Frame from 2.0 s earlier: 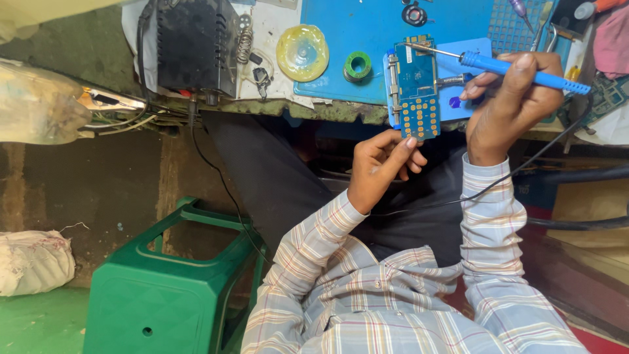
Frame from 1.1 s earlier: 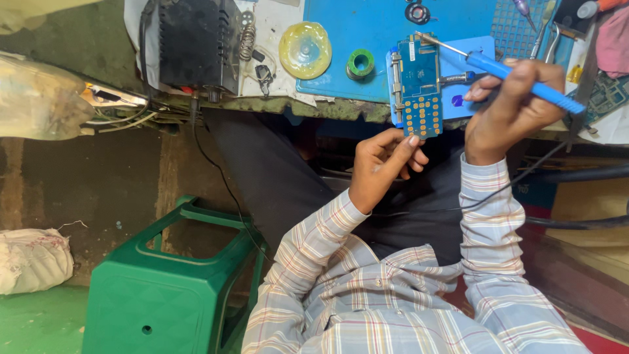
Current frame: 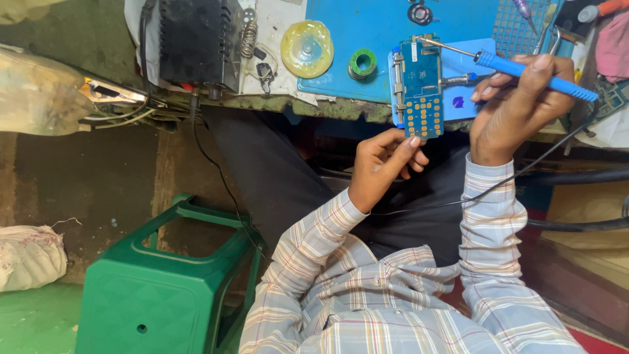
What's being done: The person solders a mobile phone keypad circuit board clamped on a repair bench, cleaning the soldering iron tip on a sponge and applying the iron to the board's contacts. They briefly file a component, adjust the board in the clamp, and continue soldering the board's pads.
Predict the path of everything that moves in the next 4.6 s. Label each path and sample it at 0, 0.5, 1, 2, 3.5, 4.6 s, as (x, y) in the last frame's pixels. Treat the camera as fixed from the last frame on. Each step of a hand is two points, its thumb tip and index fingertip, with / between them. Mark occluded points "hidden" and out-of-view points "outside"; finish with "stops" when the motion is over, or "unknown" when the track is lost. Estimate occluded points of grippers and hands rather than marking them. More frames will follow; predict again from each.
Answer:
blue-handled soldering iron: (507, 67) (501, 65) (492, 75) (475, 90) (460, 98) (489, 75)
right hand: (549, 63)/(521, 74) (537, 65)/(517, 65) (524, 75)/(507, 78) (496, 96)/(489, 86) (472, 104)/(468, 92) (521, 74)/(499, 77)

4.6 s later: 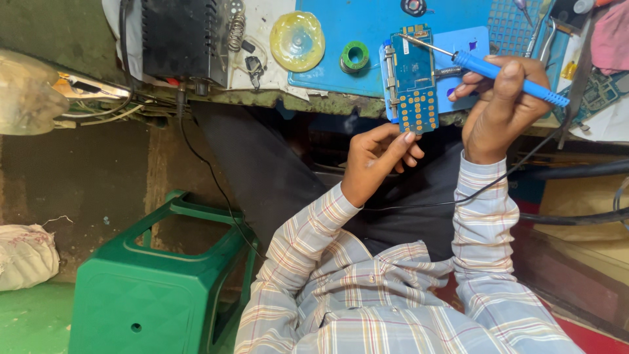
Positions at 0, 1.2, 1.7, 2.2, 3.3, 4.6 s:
blue-handled soldering iron: (484, 68) (487, 67) (485, 66) (487, 62) (490, 56) (491, 55)
right hand: (516, 67)/(494, 70) (522, 67)/(496, 70) (516, 67)/(496, 68) (516, 59)/(495, 63) (532, 48)/(494, 63) (532, 51)/(496, 61)

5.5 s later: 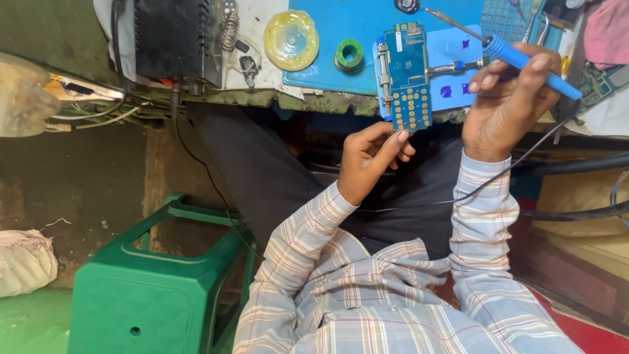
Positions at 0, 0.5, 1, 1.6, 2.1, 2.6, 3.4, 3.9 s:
blue-handled soldering iron: (505, 52) (522, 162) (431, 154) (439, 132) (429, 132) stops
flat metal file: (576, 64) (576, 64) (576, 64) (571, 79) (565, 99) (555, 119) (504, 88) (501, 118)
keypad circuit board in blue clamp holder: (408, 78) (396, 70) (390, 69) stops
left hand: (402, 136)/(410, 134) (377, 127)/(385, 129) (437, 157)/(454, 155) (436, 144)/(444, 135) (434, 137)/(438, 130) (432, 139)/(438, 132) stops
right hand: (549, 63)/(519, 59) (550, 194)/(547, 167) (432, 181)/(438, 180) (534, 114)/(560, 109) (535, 130)/(564, 113) (493, 184)/(502, 162) (494, 137)/(471, 160) (497, 155)/(480, 174)

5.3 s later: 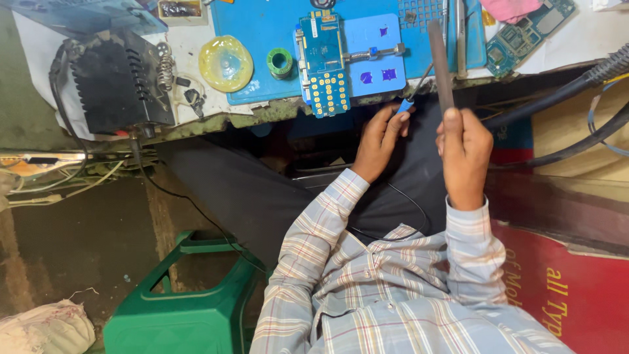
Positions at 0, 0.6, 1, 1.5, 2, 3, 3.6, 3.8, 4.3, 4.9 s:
flat metal file: (441, 72) (440, 73) (464, 51) (465, 28) (452, 42) (460, 87) (463, 79) (458, 81) (457, 88) (473, 45)
left hand: (404, 115)/(411, 110) (408, 116)/(410, 111) (411, 112)/(406, 111) (411, 113)/(410, 109) (411, 112)/(407, 108) (401, 110)/(415, 111) (414, 122)/(427, 114) (411, 119)/(423, 108) (411, 117)/(420, 118) (413, 117)/(422, 118)
right hand: (452, 108)/(442, 132) (452, 113)/(443, 135) (469, 96)/(455, 122) (470, 73)/(458, 99) (459, 85)/(451, 109) (455, 130)/(446, 142) (463, 123)/(454, 133) (462, 125)/(450, 136) (465, 129)/(451, 143) (473, 94)/(461, 110)

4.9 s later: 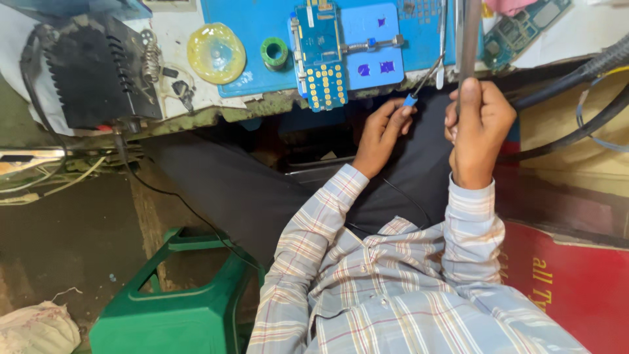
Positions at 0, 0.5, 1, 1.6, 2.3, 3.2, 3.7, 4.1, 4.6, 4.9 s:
flat metal file: (469, 37) (456, 34) (448, 55) (450, 50) (468, 25) (446, 71) (451, 70) (464, 31) (458, 21) (456, 69)
left hand: (407, 110)/(416, 112) (408, 111)/(414, 108) (412, 110)/(412, 107) (415, 115)/(414, 110) (411, 111)/(411, 106) (404, 105)/(416, 109) (403, 104)/(412, 108) (401, 106)/(405, 103) stops
right hand: (468, 87)/(456, 104) (462, 79)/(450, 98) (453, 100)/(446, 117) (456, 97)/(447, 115) (471, 69)/(458, 86) (453, 109)/(445, 126) (459, 109)/(450, 125) (463, 77)/(453, 95) (461, 59)/(451, 78) (463, 104)/(456, 123)

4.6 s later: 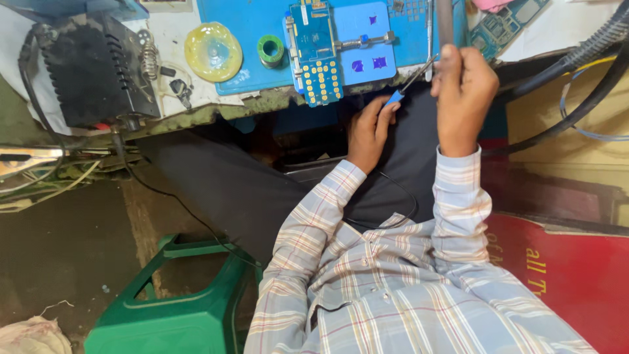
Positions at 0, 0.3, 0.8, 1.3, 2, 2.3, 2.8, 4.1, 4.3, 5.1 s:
flat metal file: (445, 20) (445, 65) (451, 71) (464, 42) (446, 44) (431, 31) (434, 53) (444, 95) (439, 90) (423, 45)
right hand: (449, 56)/(440, 75) (453, 99)/(447, 118) (455, 108)/(450, 125) (468, 84)/(460, 104) (453, 87)/(450, 108) (444, 69)/(442, 91) (446, 93)/(444, 114) (452, 122)/(450, 135) (449, 117)/(449, 133) (444, 82)/(448, 105)

